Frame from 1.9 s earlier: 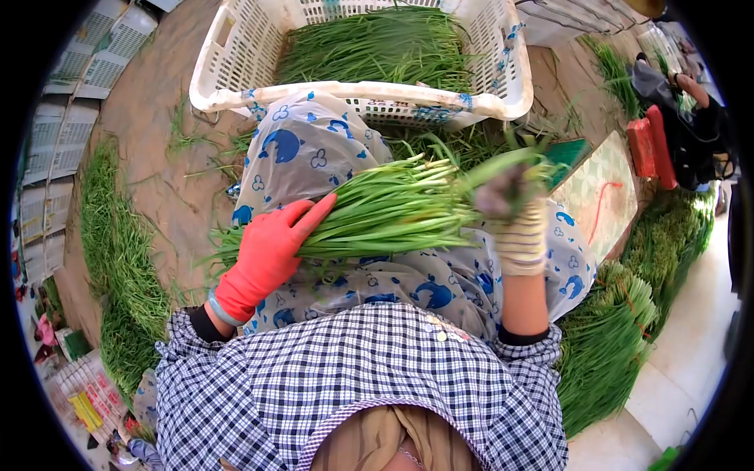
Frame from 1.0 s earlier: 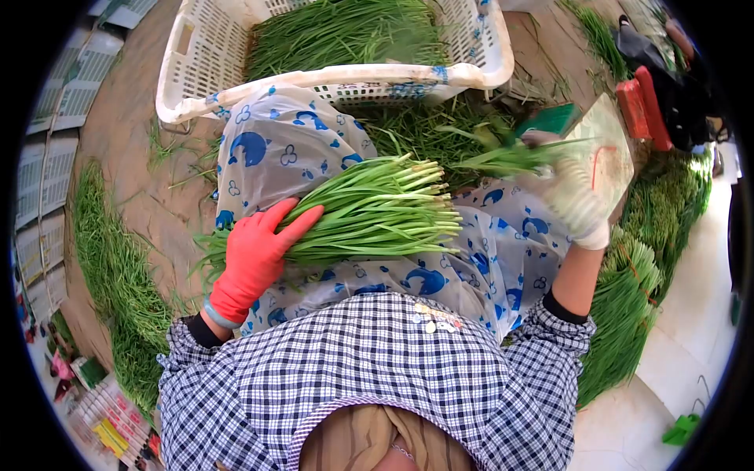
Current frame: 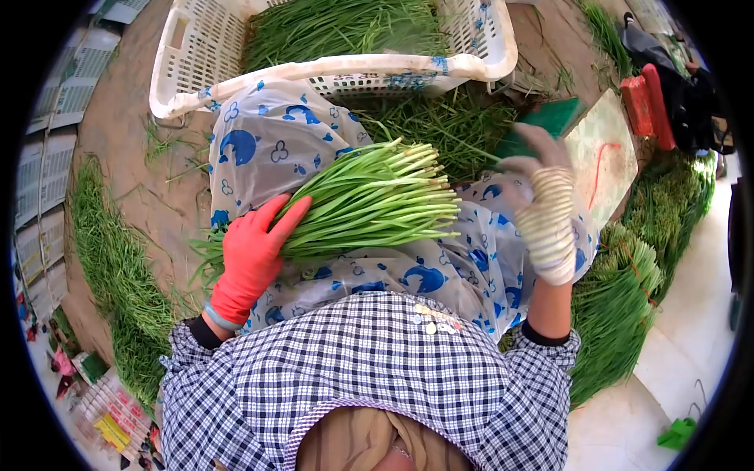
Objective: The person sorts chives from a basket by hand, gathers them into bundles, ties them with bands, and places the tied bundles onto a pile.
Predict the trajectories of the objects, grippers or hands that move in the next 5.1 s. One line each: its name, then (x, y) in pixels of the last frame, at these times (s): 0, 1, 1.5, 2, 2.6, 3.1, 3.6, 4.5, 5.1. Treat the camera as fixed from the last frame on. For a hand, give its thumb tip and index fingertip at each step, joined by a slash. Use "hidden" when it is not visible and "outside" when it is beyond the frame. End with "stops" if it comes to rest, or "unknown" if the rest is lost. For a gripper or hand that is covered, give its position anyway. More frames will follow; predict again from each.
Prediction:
large bunch of green chives: (344, 207) (346, 210) (351, 218) (354, 225) (352, 233) (355, 226) (346, 220) (344, 205) (348, 193)
left hand: (276, 234)/(306, 199) (273, 238)/(297, 200) (278, 241)/(306, 216) (280, 245)/(307, 222) (283, 247)/(302, 224) (282, 245)/(303, 219) (277, 243)/(309, 216) (283, 232)/(300, 188) (284, 226)/(297, 182)
right hand: (498, 182)/(505, 174) (430, 197)/(422, 182) (449, 144)/(451, 137) (430, 193)/(415, 159) (424, 223)/(419, 206) (567, 153)/(566, 131) (383, 201)/(394, 186) (409, 224)/(411, 203) (424, 199)/(437, 183)

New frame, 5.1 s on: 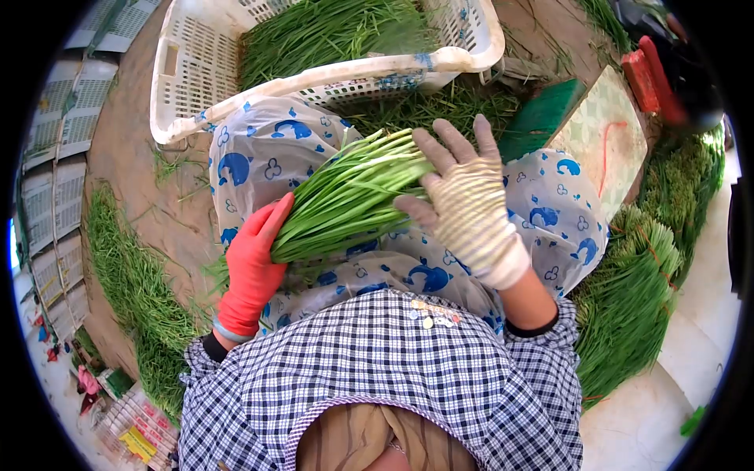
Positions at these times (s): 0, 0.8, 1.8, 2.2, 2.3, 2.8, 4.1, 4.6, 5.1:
large bunch of green chives: (342, 200) (348, 204) (327, 178) (342, 182) (337, 176) (338, 183) (330, 188) (329, 186) (343, 196)
left hand: (284, 238)/(290, 195) (282, 237)/(287, 200) (295, 278)/(302, 227) (316, 288)/(332, 253) (312, 288)/(328, 253) (310, 284)/(331, 245) (306, 283)/(327, 245) (314, 290)/(330, 240) (316, 297)/(336, 248)
right hand: (416, 200)/(429, 182) (429, 193)/(426, 180) (529, 142)/(528, 139) (442, 159)/(453, 150) (453, 147)/(446, 145) (406, 155)/(407, 116) (523, 116)/(525, 100) (419, 166)/(431, 140) (494, 111)/(493, 95)

